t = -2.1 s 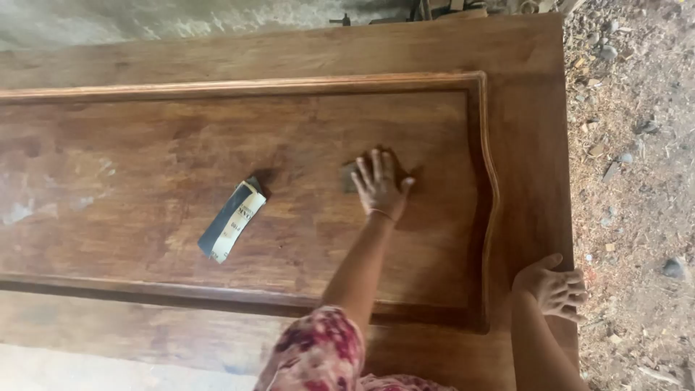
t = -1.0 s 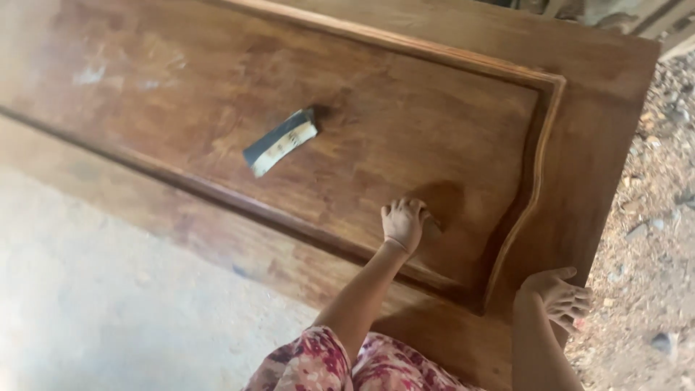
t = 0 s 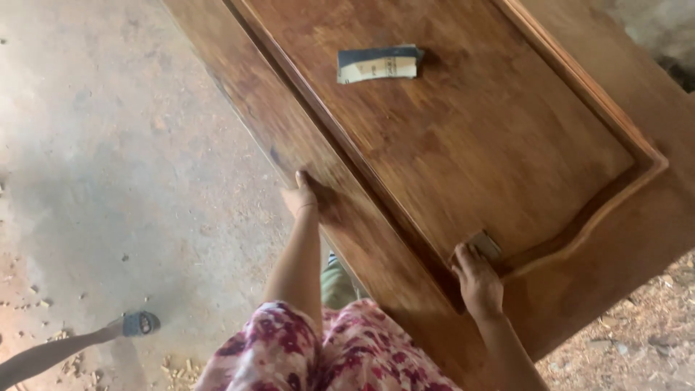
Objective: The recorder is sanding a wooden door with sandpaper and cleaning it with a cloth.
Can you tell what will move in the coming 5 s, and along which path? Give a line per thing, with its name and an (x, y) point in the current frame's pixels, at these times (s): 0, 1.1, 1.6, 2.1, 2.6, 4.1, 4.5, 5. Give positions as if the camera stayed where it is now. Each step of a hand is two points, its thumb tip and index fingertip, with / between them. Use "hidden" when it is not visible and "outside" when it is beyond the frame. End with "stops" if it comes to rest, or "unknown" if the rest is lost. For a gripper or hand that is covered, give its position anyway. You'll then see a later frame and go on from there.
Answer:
small folded brown sandpaper: (483, 247) (471, 241) (407, 159) (407, 159) (415, 167) (467, 221) (440, 178) (450, 202)
left hand: (299, 170)/(278, 182) (295, 174)/(301, 195) (307, 170)/(311, 193) (314, 167)/(321, 192) (292, 176)/(300, 200) stops
right hand: (455, 264)/(459, 250) (443, 263)/(443, 245) (371, 179)/(401, 182) (364, 168)/(376, 168) (372, 181)/(405, 148) (446, 233)/(445, 219) (431, 178)/(468, 159) (445, 205)/(460, 191)

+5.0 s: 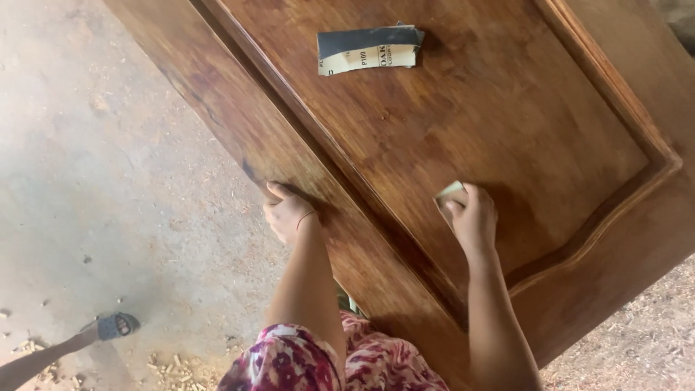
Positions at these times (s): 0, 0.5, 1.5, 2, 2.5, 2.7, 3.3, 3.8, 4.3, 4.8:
small folded brown sandpaper: (452, 199) (421, 204) (392, 175) (438, 224) (376, 156) (403, 174) (388, 136) (492, 238) (396, 125) (465, 189)
right hand: (447, 202)/(463, 186) (402, 206)/(426, 194) (375, 180)/(397, 165) (421, 224)/(441, 213) (363, 161)/(385, 143) (389, 177)/(406, 165) (372, 138)/(394, 124) (472, 230)/(492, 227) (384, 128)/(404, 114) (449, 188)/(467, 183)

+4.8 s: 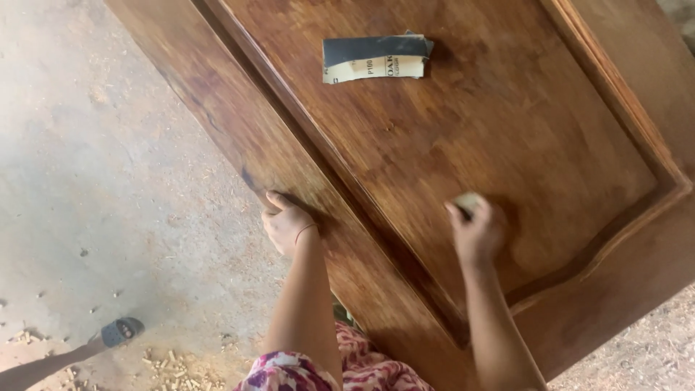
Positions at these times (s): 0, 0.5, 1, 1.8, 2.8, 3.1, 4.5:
small folded brown sandpaper: (466, 205) (451, 182) (416, 154) (439, 178) (368, 146) (396, 191) (435, 140)
right hand: (450, 204)/(468, 200) (436, 184)/(460, 171) (403, 156)/(426, 144) (422, 178)/(445, 168) (354, 153)/(375, 138) (381, 191)/(404, 176) (418, 141)/(443, 128)

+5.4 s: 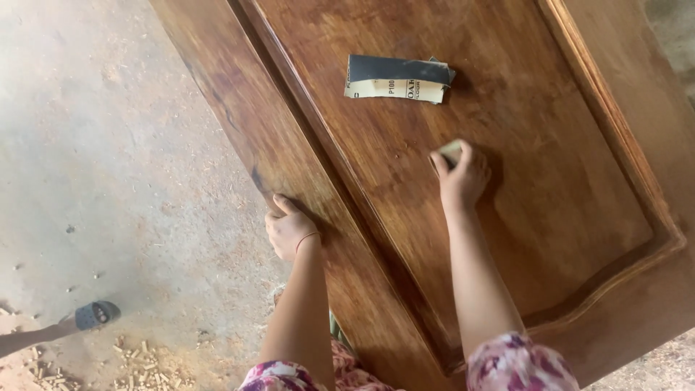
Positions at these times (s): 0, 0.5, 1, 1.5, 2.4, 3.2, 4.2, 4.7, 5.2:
small folded brown sandpaper: (450, 153) (510, 267) (466, 139) (523, 217) (495, 196) (537, 219) (550, 172) (551, 188) (565, 142)
right hand: (433, 158)/(458, 145) (490, 254)/(516, 253) (448, 141)/(476, 127) (508, 214)/(532, 212) (477, 194)/(501, 188) (520, 216)/(540, 215) (529, 171)/(554, 168) (533, 189)/(561, 183) (545, 139)/(578, 135)

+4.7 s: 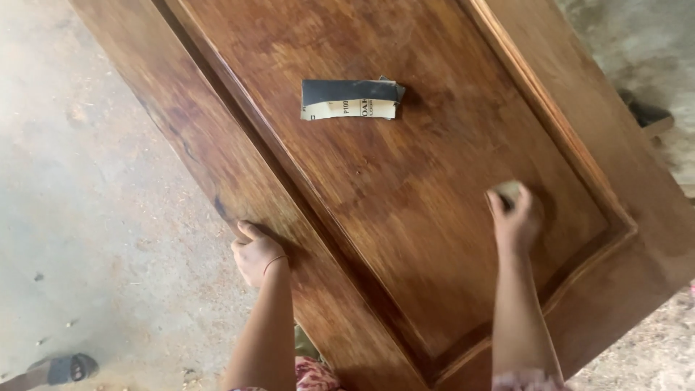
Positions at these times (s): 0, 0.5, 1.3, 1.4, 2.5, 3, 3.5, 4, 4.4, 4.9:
small folded brown sandpaper: (507, 193) (516, 150) (415, 270) (380, 221) (392, 273) (373, 264) (401, 308) (376, 246) (416, 286) (402, 294)
left hand: (242, 221)/(253, 243) (248, 222)/(259, 242) (248, 218)/(256, 240) (247, 220)/(254, 240) (243, 217)/(251, 234) (242, 218)/(249, 235) (239, 219)/(246, 236) (240, 219)/(245, 238) (334, 244)/(332, 216) (370, 317)/(379, 289)
right hand: (492, 195)/(516, 188) (498, 148)/(527, 142) (403, 265)/(415, 261) (366, 223)/(387, 210) (377, 281)/(393, 263) (363, 258)/(371, 259) (396, 307)/(403, 308) (371, 247)/(383, 248) (417, 295)/(420, 285) (406, 305)/(406, 295)

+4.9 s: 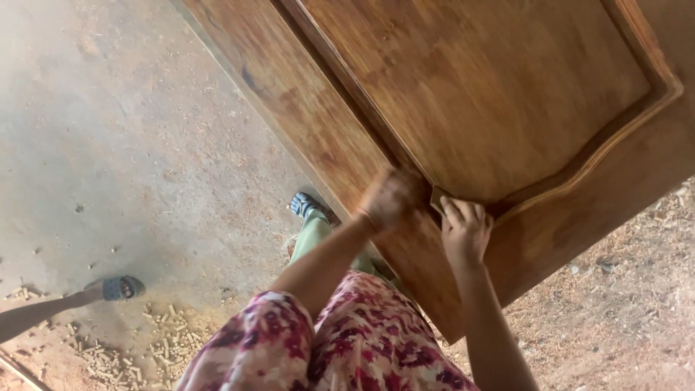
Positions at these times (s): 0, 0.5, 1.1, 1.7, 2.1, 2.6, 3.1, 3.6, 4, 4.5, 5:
small folded brown sandpaper: (441, 200) (430, 200) (406, 172) (385, 141) (448, 229) (369, 119) (442, 216) (412, 155) (442, 162) (454, 201) (410, 143)
left hand: (412, 217)/(420, 191) (291, 110)/(294, 131) (286, 120)/(289, 143) (287, 119)/(288, 144) (287, 115)/(289, 140) (285, 119)/(287, 142) (290, 116)/(293, 139) stops
right hand: (445, 211)/(445, 201) (436, 214)/(434, 199) (409, 183)/(405, 160) (390, 145)/(387, 135) (452, 240)/(452, 227) (373, 125)/(372, 116) (448, 225)/(445, 213) (413, 164)/(418, 158) (430, 173)/(464, 152) (448, 208)/(470, 201) (404, 151)/(423, 139)

